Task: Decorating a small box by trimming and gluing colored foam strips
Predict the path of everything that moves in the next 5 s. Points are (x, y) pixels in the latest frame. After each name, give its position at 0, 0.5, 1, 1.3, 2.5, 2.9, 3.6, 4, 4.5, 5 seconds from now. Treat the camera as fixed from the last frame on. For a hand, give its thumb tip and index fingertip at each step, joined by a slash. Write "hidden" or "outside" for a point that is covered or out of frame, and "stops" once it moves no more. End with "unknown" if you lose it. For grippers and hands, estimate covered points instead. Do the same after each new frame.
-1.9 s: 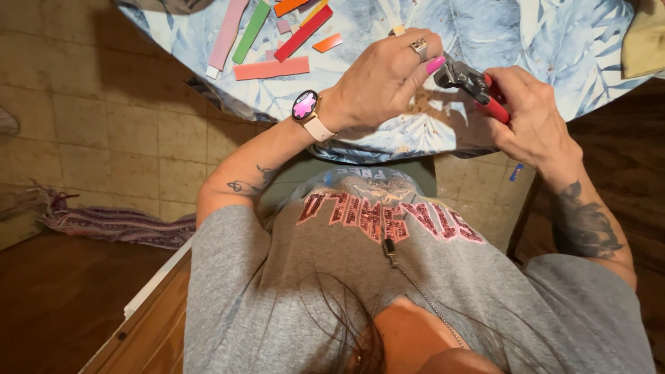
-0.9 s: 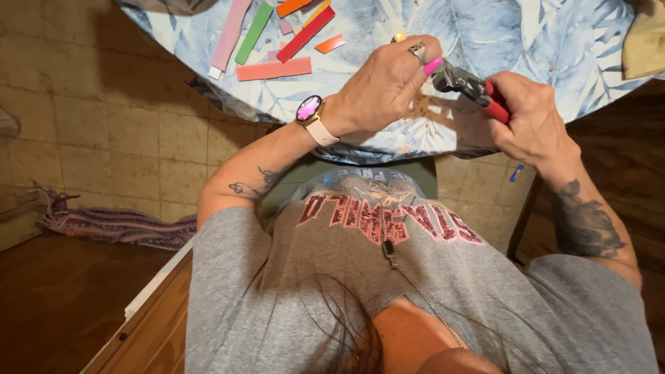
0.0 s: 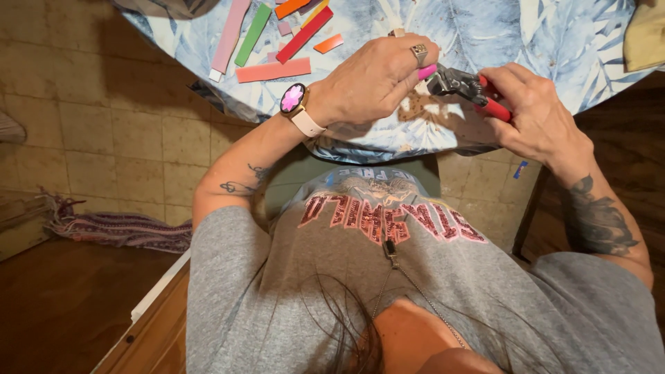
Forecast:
red-handled nippers: (473, 91) (473, 93) (535, 67) (529, 67) (503, 76) (498, 75) (500, 70) (475, 87) (462, 92) (458, 92)
small round green piece: (437, 64) (438, 61) (439, 58) (435, 63) (446, 81) (446, 77) (445, 67) (445, 62) (450, 64) (450, 65)
left hand: (429, 67)/(414, 78) (429, 68)/(415, 77) (429, 62)/(438, 74) (431, 79)/(439, 71) (438, 99)/(450, 92) (454, 79)/(444, 102) (444, 66)/(431, 91) (443, 53)/(416, 86) (445, 53)/(421, 76) (441, 56)/(408, 94)
right hand: (492, 116)/(482, 76) (491, 115)/(482, 83) (465, 89)/(480, 68) (463, 86)/(476, 65) (443, 88)/(459, 76) (438, 98)/(460, 71) (466, 90)/(467, 70) (479, 111)/(479, 86) (469, 114)/(471, 89) (467, 119)/(465, 89)

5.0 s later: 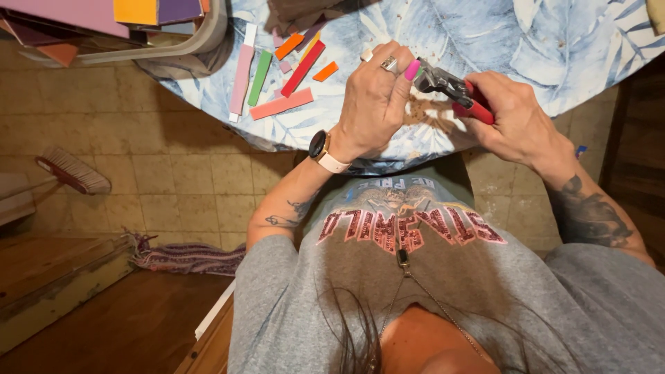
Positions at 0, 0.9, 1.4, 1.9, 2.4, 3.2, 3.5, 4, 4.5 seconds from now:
red-handled nippers: (456, 92) (458, 95) (462, 96) (465, 98) (465, 100) (479, 51) (480, 47) (485, 37) (492, 66)
small round green piece: (422, 74) (423, 77) (428, 79) hidden hidden (380, 47) (376, 42) (386, 38) (420, 68)
left hand: (411, 68)/(393, 106) (416, 71)/(400, 101) (422, 74)/(405, 110) (423, 75)/(413, 91) (424, 76)/(415, 91) (367, 51)/(389, 56) (373, 70)/(384, 45) (380, 80)/(398, 41) (405, 108)/(425, 66)
right hand: (469, 117)/(463, 88) (466, 112)/(462, 93) (477, 113)/(469, 92) (488, 118)/(472, 89) (485, 116)/(471, 90) (450, 86)/(442, 74) (448, 81)/(439, 76) (445, 75)/(443, 71) (419, 88)/(453, 63)

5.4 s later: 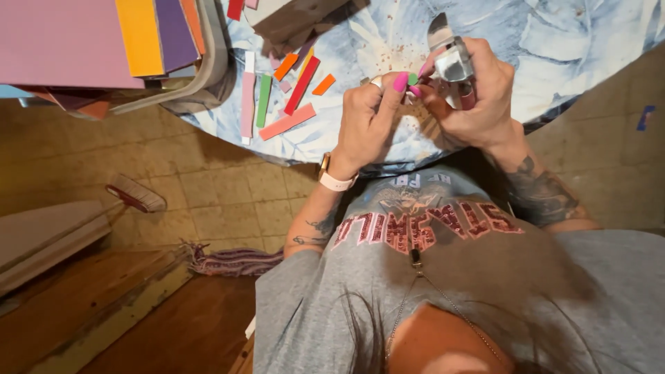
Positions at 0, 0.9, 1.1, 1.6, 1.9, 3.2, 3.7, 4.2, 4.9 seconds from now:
red-handled nippers: (455, 71) (455, 66) (451, 69) (446, 82) (450, 82) (452, 87) stops
small round green piece: (412, 79) (402, 84) (382, 78) (389, 76) (394, 77) hidden (398, 91) (399, 93) hidden
left hand: (402, 83)/(420, 95) (394, 81)/(388, 111) (371, 77)/(366, 108) (379, 73)/(371, 111) (383, 76)/(376, 116) (387, 83)/(373, 113) (389, 85)/(373, 117) (391, 86)/(378, 111) (394, 86)/(381, 113)
right hand: (416, 84)/(435, 60) (433, 89)/(435, 64) (470, 96)/(450, 63) (465, 98)/(453, 74) (465, 97)/(458, 77) (478, 106)/(461, 80) (474, 105)/(469, 88) (481, 111)/(460, 83) (469, 111)/(461, 79)

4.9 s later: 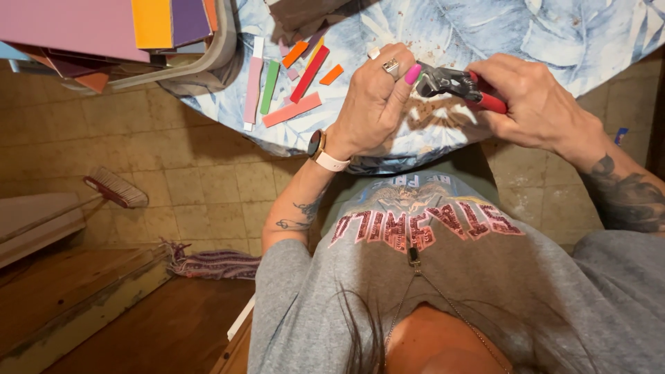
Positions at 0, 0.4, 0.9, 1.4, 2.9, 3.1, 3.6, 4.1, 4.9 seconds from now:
red-handled nippers: (461, 87) (463, 91) (464, 91) (465, 90) (460, 88) (459, 90) (462, 91) (487, 41) (511, 10)
left hand: (413, 68)/(395, 99) (413, 73)/(398, 105) (413, 75)/(402, 95) (417, 76)/(396, 91) (412, 68)/(395, 97) (414, 72)/(392, 103) (416, 73)/(395, 105) (410, 74)/(403, 112) (423, 91)/(436, 71)
right hand: (474, 107)/(467, 77) (476, 106)/(478, 95) (488, 107)/(468, 83) (497, 110)/(473, 78) (477, 110)/(467, 84) (474, 108)/(467, 88) (474, 108)/(474, 101) (503, 57)/(508, 46) (461, 47)/(487, 8)

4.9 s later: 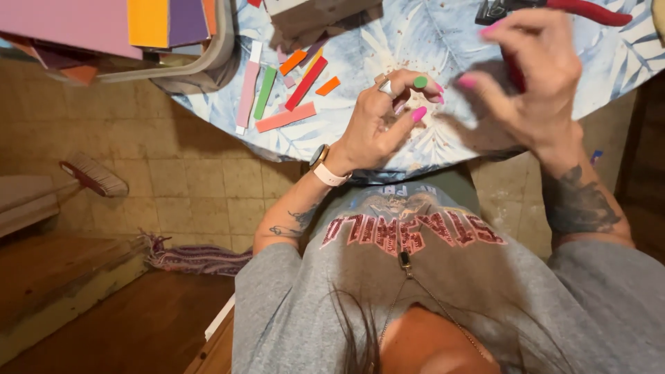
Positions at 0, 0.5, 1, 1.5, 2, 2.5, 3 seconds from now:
small round green piece: (420, 82) outside outside outside outside outside outside
left hand: (421, 110)/(435, 92) (436, 83)/(447, 60) (435, 59)/(467, 44) (425, 55)/(453, 43) (424, 61)/(455, 46) (423, 59)/(454, 43) (425, 54)/(451, 39)
right hand: (460, 70)/(487, 36) (440, 22)/(445, 15) outside outside outside outside outside

